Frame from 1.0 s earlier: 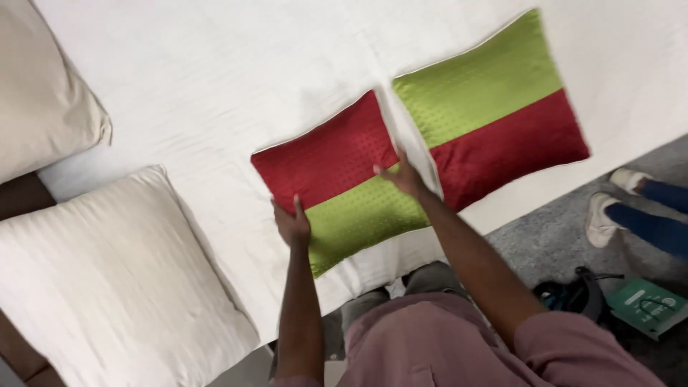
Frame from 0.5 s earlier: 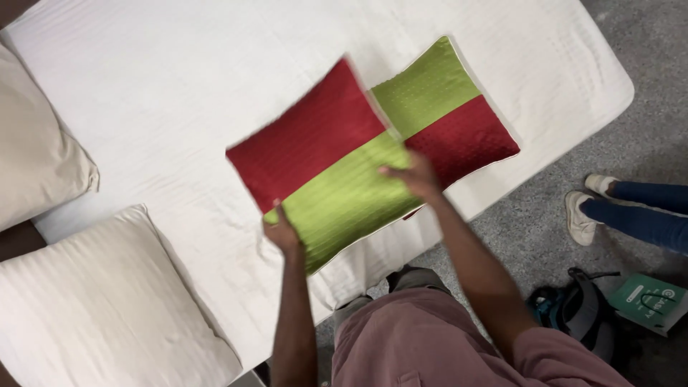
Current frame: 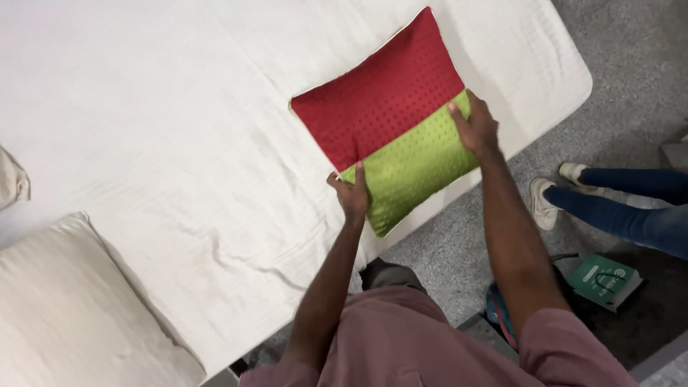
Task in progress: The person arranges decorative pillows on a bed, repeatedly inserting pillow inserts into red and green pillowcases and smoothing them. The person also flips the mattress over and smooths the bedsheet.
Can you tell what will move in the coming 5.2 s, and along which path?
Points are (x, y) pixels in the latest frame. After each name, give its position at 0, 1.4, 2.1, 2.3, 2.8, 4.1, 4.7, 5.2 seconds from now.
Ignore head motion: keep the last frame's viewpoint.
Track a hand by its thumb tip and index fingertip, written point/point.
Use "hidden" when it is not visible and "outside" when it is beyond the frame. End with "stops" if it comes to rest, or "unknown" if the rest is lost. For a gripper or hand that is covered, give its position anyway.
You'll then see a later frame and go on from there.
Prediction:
red and green cushion: (387, 124) (413, 120) (354, 106) stops
white striped pillow: (86, 317) (86, 317) (86, 317) outside outside outside (233, 270) outside
left hand: (363, 162)/(340, 170) (404, 120)/(380, 91) outside outside outside outside outside outside
right hand: (448, 107)/(466, 93) (418, 93)/(432, 55) (280, 236)/(277, 212) (230, 304)/(223, 280) outside/(175, 362) outside/(129, 338) outside/(292, 286) outside

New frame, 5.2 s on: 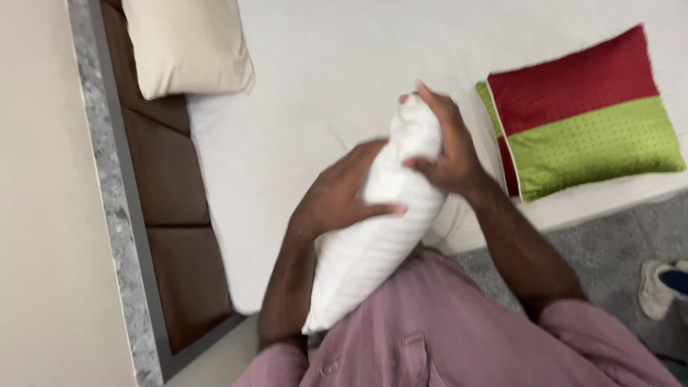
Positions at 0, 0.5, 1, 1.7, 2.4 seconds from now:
white striped pillow: (376, 220) (375, 140) (334, 129) (380, 128) (333, 120)
left hand: (398, 213)/(386, 146) (366, 166)/(343, 124) (292, 135)/(256, 139) (321, 142)/(305, 164) (319, 102)/(305, 105)
right hand: (399, 164)/(414, 95) (387, 105)/(406, 82) (276, 113)/(297, 109) (355, 116)/(381, 96) (293, 70)/(331, 71)

